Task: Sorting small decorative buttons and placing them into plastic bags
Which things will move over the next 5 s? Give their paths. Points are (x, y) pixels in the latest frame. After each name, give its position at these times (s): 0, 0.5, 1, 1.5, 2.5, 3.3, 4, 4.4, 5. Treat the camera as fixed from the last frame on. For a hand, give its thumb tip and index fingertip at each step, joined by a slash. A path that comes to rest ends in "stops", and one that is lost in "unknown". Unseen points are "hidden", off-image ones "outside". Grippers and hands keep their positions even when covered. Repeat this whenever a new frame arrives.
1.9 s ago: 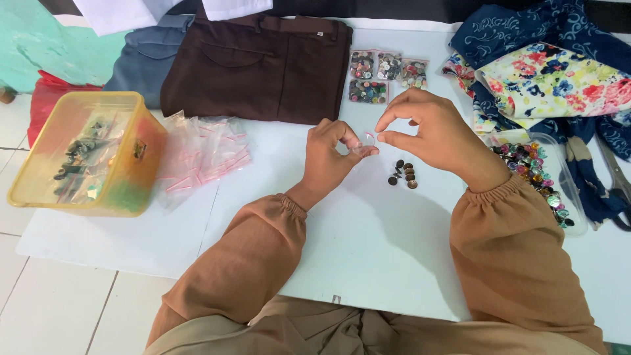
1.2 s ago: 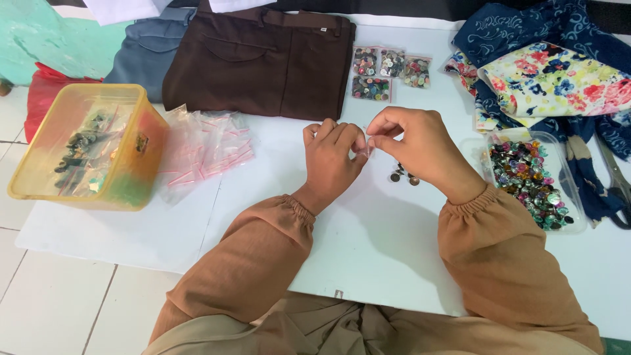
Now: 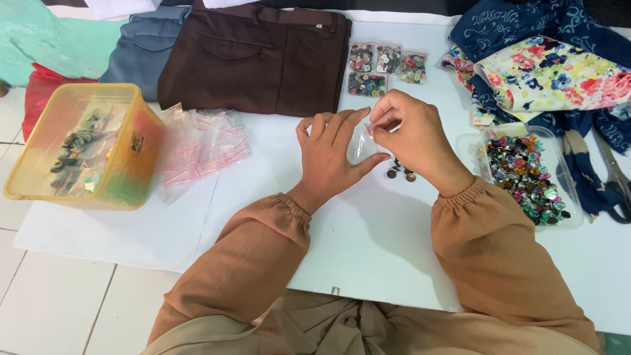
few dark round buttons: (403, 158) (403, 158) (403, 158) (399, 157) (364, 138) hidden hidden hidden hidden
few dark round buttons: hidden hidden hidden hidden (402, 167) (398, 170) (378, 118) (367, 131) hidden
left hand: (387, 151)/(368, 109) (379, 146)/(367, 113) (371, 141)/(360, 109) (378, 146)/(363, 114) stops
right hand: (378, 133)/(372, 122) (374, 134)/(374, 131) (373, 121)/(368, 110) (406, 157)/(397, 155) (388, 121)/(380, 111) (402, 173)/(393, 171) (388, 114)/(382, 111) (378, 130)/(369, 127) (400, 175)/(388, 171)

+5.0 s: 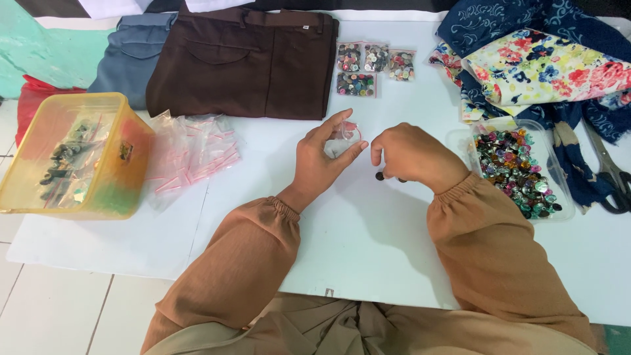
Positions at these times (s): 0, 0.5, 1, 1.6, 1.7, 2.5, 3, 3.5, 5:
small clear zip bag: (343, 139) (342, 139) (346, 142) (345, 142) (345, 142) (347, 148) (342, 145) (307, 168) hidden
dark round button: (380, 176) (377, 156) hidden hidden hidden hidden hidden hidden hidden
left hand: (365, 145)/(350, 111) (365, 145)/(349, 110) (367, 149)/(355, 115) (367, 148)/(354, 115) (366, 148)/(354, 115) (373, 154)/(361, 121) (367, 152)/(351, 114) (314, 179)/(310, 171) (44, 145)/(61, 133)
right hand: (391, 174)/(379, 170) (384, 161)/(379, 159) (365, 133)/(362, 122) (406, 184)/(400, 170) (408, 181)/(401, 174) (365, 143)/(361, 137) (355, 142)/(354, 136) (313, 151)/(308, 128) (117, 122)/(97, 132)

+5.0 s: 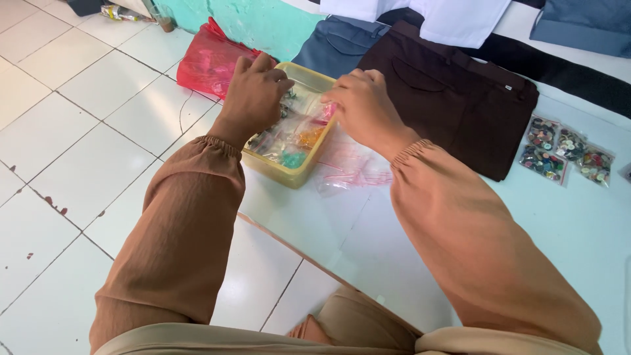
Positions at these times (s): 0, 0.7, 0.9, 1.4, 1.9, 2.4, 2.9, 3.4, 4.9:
left hand: (271, 94)/(286, 90) (541, 230)/(545, 234) (617, 270)/(605, 279) outside outside outside outside outside (590, 257)/(612, 258)
right hand: (340, 103)/(321, 104) (580, 264)/(578, 259) outside outside outside outside outside outside outside

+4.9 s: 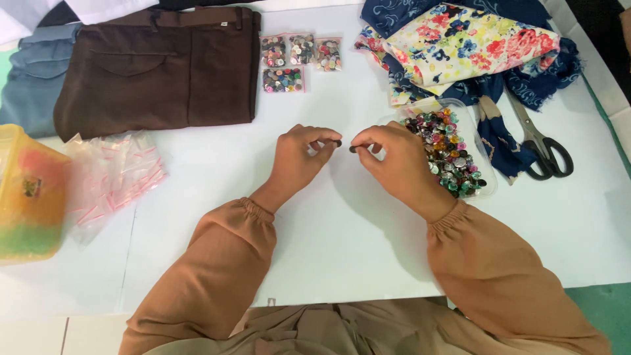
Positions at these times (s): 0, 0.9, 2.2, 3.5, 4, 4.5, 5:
dark round button: (338, 143) hidden (311, 159) stops
dark round button: (353, 149) hidden (325, 159) stops
left hand: (332, 146)/(338, 138) (343, 148)/(350, 141) (432, 150)/(435, 149) (305, 157)/(309, 146) (393, 164)/(399, 157) (416, 156)/(417, 152) (418, 160)/(416, 153)
right hand: (359, 148)/(354, 144) (435, 138)/(433, 135) (452, 134)/(448, 131) (345, 155)/(337, 150) (443, 137)/(441, 134) (440, 144)/(439, 143) (439, 157)/(442, 155)

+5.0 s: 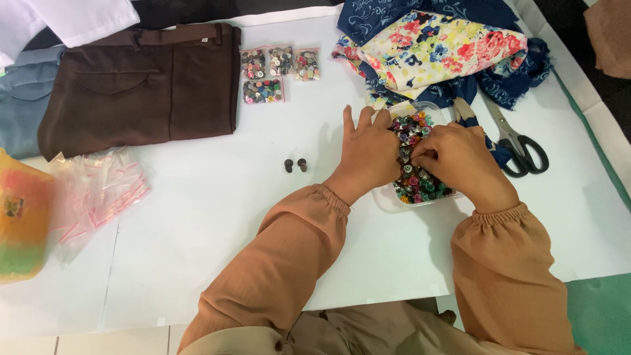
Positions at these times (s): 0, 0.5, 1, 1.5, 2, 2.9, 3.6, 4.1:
dark round button: hidden hidden hidden (402, 139) (290, 157) (290, 175) stops
left hand: (392, 164)/(390, 157) (398, 136)/(401, 136) (398, 141)/(404, 137) (394, 141)/(402, 135) (283, 160)/(286, 155) (264, 170)/(266, 154) (395, 160)/(397, 151) (394, 158)/(398, 152)
right hand: (413, 160)/(416, 158) (421, 146)/(422, 145) (422, 143)/(426, 140) (402, 159)/(409, 155) (407, 150)/(408, 146) (356, 132)/(350, 123) (413, 138)/(412, 129) (417, 157)/(411, 149)

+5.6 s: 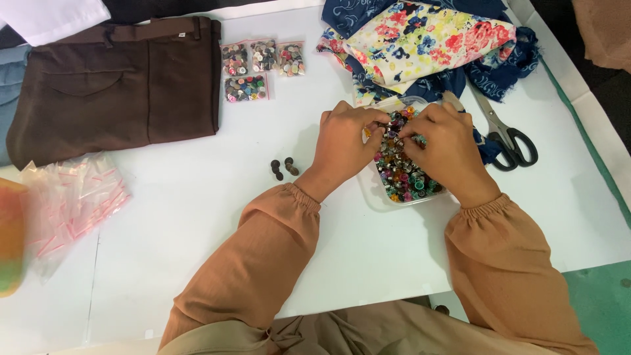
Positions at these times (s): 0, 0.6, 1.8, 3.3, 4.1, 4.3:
small clear zip bag: hidden hidden hidden (56, 213) (157, 180) (177, 142)
dark round button: hidden hidden (267, 180) (256, 193) hidden hidden
bronze round button: hidden hidden (340, 148) (264, 190) hidden hidden
left hand: (378, 133)/(388, 122) (376, 136)/(384, 125) (265, 183)/(271, 176) (82, 234)/(32, 207) (156, 200)/(134, 177) (172, 163)/(153, 143)
right hand: (405, 138)/(403, 137) (397, 137)/(399, 136) (345, 150)/(343, 147) (69, 208)/(63, 210) (158, 164)/(160, 129) (188, 199)/(167, 166)

